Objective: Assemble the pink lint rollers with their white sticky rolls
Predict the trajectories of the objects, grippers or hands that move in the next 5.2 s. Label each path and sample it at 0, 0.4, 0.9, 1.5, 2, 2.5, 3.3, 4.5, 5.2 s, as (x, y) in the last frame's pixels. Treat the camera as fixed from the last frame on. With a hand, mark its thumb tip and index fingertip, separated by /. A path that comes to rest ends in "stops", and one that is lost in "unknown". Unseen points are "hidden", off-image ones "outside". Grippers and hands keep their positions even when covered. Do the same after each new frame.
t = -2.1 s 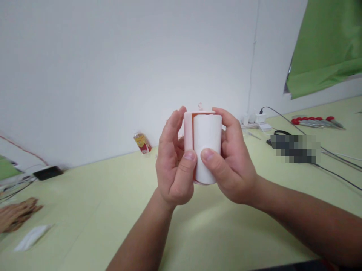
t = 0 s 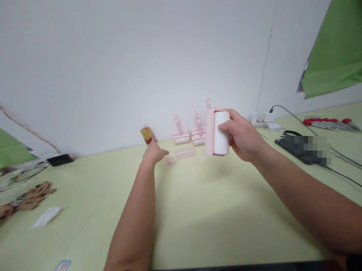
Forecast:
pink lint roller head with white roll: (218, 132) (221, 135) (223, 140) (223, 142) (221, 144) (220, 145) (211, 163) (230, 171) (234, 172)
clear pink roller handle: (171, 151) (174, 149) (194, 142) (196, 147) (194, 148) (194, 150) (194, 152) (206, 147) (207, 150)
pink end cap with loop: (171, 160) (171, 160) hidden hidden hidden hidden hidden (192, 142) (195, 147)
left hand: (170, 151)/(162, 143) (173, 141)/(169, 142) (206, 152)/(200, 144) (204, 154)/(207, 146) (203, 153)/(206, 148) (205, 154)/(209, 152) (199, 153)/(193, 145) (198, 144)/(191, 148) (201, 148)/(195, 148)
right hand: (218, 127)/(217, 117) (219, 126)/(215, 118) (215, 130)/(210, 121) (215, 134)/(211, 118) (212, 136)/(210, 123) (213, 138)/(213, 122) (204, 156)/(198, 139) (208, 154)/(206, 154) (207, 156)/(206, 157)

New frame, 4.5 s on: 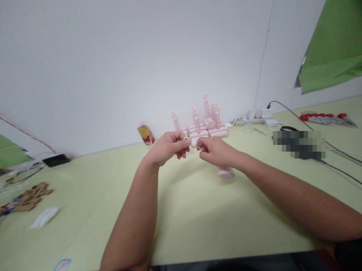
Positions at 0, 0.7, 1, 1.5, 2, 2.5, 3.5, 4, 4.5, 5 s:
pink lint roller head with white roll: (226, 169) (229, 170) (234, 163) (237, 154) (239, 157) (238, 166) (218, 156) (205, 130) (197, 135) (199, 144)
clear pink roller handle: (201, 146) (202, 149) (203, 149) (205, 149) (206, 150) (205, 151) (216, 134) (229, 116) (219, 122) (210, 135)
pink end cap with loop: (187, 141) (191, 146) (192, 146) (195, 148) (198, 149) (198, 148) (218, 120) (257, 102) (241, 111) (218, 127)
translucent roller cover: hidden hidden hidden hidden hidden hidden (185, 150) (189, 136) (189, 138) (194, 144)
left hand: (193, 142)/(186, 147) (196, 147)/(191, 147) (197, 148)/(192, 153) (199, 149)/(193, 158) (197, 152)/(192, 157) (201, 146)/(195, 158) (186, 159)/(185, 145) (186, 135)/(186, 126) (191, 139)/(192, 128) (206, 152)/(200, 137)
right hand: (204, 153)/(201, 153) (203, 154)/(202, 155) (201, 153)/(202, 155) (201, 151)/(207, 155) (202, 154)/(208, 156) (202, 158)/(207, 159) (206, 130)/(219, 139) (227, 105)/(227, 113) (213, 116)/(214, 122) (201, 130)/(207, 138)

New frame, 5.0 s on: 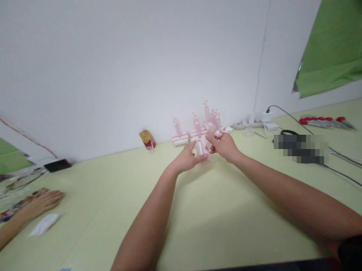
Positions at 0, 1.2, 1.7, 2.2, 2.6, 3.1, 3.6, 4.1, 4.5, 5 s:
pink lint roller head with white roll: (202, 149) (184, 140) (179, 144) stops
clear pink roller handle: (213, 140) (179, 132) (175, 132) stops
pink end cap with loop: (221, 132) (176, 124) (172, 124) stops
translucent roller cover: (197, 149) (186, 143) (179, 146) stops
thin metal tweezers: (260, 135) (260, 135) (260, 135) (245, 141) (207, 157) (214, 139) (218, 147) (220, 148) stops
left hand: (209, 156)/(202, 142) (184, 144)/(177, 136) (187, 156)/(184, 145) (196, 168)/(199, 163) (222, 165)/(221, 149) (215, 149)/(221, 157) (216, 154)/(217, 171) (221, 156)/(224, 166) (223, 156)/(226, 166) (224, 158)/(226, 169)
right hand: (204, 135)/(209, 143) (206, 153)/(206, 152) unknown

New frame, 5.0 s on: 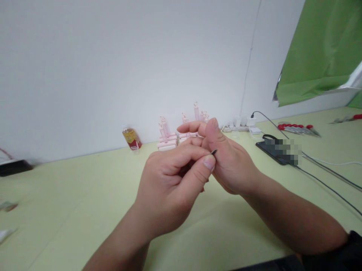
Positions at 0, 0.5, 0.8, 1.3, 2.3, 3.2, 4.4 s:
thin metal tweezers: (213, 154) (213, 154) (216, 157) (215, 156) (213, 157) (214, 167) (213, 170)
left hand: (215, 164)/(217, 176) (216, 163)/(217, 179) (219, 165)/(217, 182) (220, 165)/(219, 183) (217, 167)/(218, 183) (217, 173)/(204, 207) (215, 175)/(200, 206)
right hand: (209, 117)/(179, 134) (204, 119)/(179, 134) (204, 119)/(178, 133) (213, 116)/(177, 134) (217, 113)/(175, 136) (217, 125)/(165, 144) (206, 133)/(165, 148)

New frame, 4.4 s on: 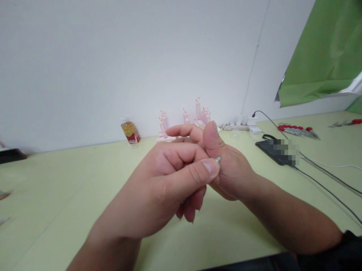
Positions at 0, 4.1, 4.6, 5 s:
thin metal tweezers: (218, 160) (216, 160) (213, 154) (214, 156)
left hand: (220, 165)/(203, 198) (218, 165)/(203, 196) (212, 160)/(207, 184) (213, 163)/(208, 187)
right hand: (214, 119)/(166, 137) (197, 125)/(165, 135) (194, 128)/(162, 135) (193, 130)/(161, 134)

